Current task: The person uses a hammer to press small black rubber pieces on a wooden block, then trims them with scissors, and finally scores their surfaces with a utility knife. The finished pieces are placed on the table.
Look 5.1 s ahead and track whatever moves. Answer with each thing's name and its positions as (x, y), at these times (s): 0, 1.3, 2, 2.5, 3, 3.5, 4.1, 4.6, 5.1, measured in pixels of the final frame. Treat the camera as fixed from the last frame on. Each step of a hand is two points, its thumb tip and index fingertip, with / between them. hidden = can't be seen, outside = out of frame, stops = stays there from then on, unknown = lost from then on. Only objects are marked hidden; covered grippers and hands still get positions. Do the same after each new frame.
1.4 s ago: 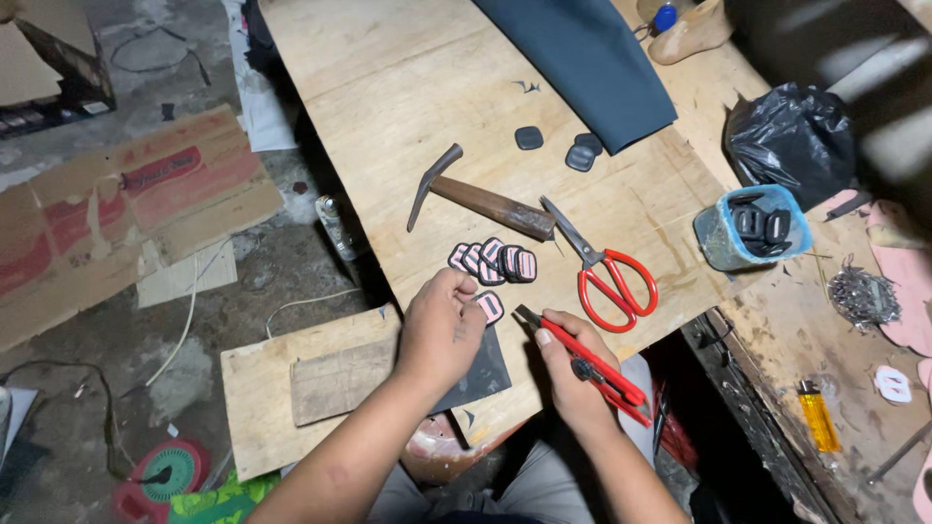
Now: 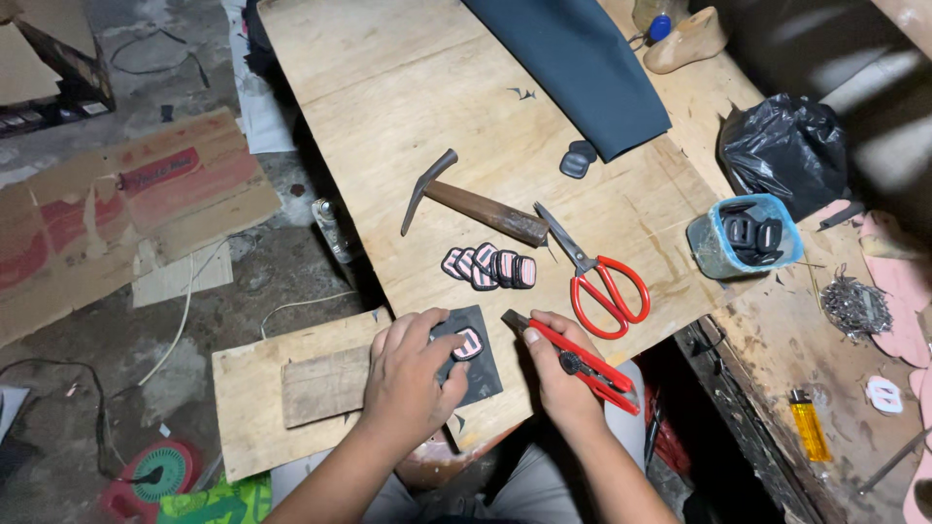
red utility knife: (577, 360) (537, 383) (527, 397) (508, 403) (526, 398) (546, 400) (583, 353) (579, 352) (565, 323)
small black and pink rubber piece: (466, 344) (460, 347) (459, 343) (458, 339) (464, 340) (466, 342) (484, 299) stops
small black and pink rubber piece: (574, 166) (574, 166) (574, 166) (574, 166) (574, 166) (574, 166) (574, 166) (536, 178) (458, 320)
left hand: (460, 369)/(462, 341) (462, 369)/(461, 348) (461, 369)/(447, 342) (457, 368)/(447, 343) (465, 372)/(458, 353) (465, 367)/(462, 342) (551, 207)/(562, 197) (531, 182)/(535, 163) (445, 339)/(449, 327)
right hand: (531, 334)/(534, 315) (487, 363)/(489, 345) (481, 367)/(486, 343) (466, 368)/(471, 348) (479, 370)/(485, 345) (496, 373)/(501, 352) (537, 323)/(543, 308) (540, 331)/(532, 321) (522, 299)/(508, 291)

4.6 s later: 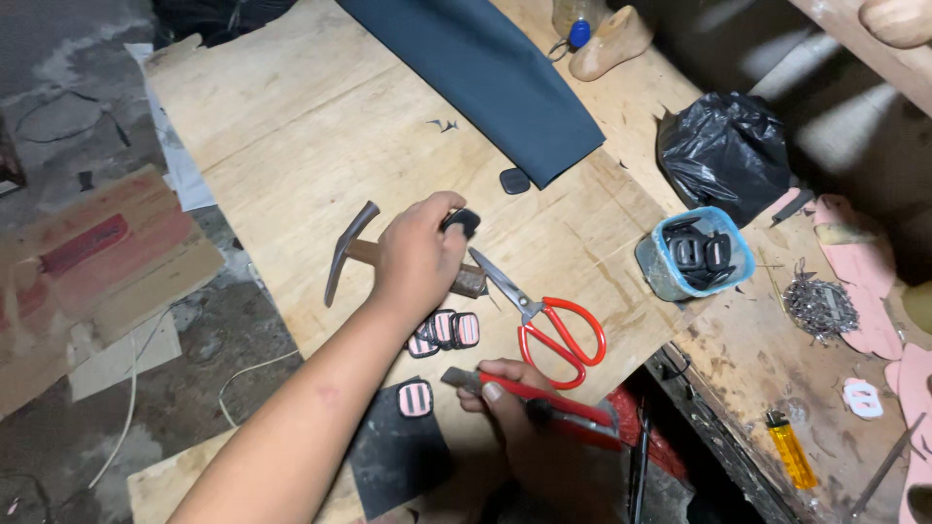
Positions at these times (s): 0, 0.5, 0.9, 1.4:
red utility knife: (539, 406) (515, 382) (479, 410) (478, 413)
small black and pink rubber piece: (462, 223) (390, 407) stops
left hand: (456, 229)/(457, 207) (377, 432)/(379, 419) (390, 439)/(376, 418) (390, 435)/(380, 413)
right hand: (492, 390)/(485, 376) (464, 364)/(449, 353) (424, 403)/(429, 374) (423, 401)/(427, 377)

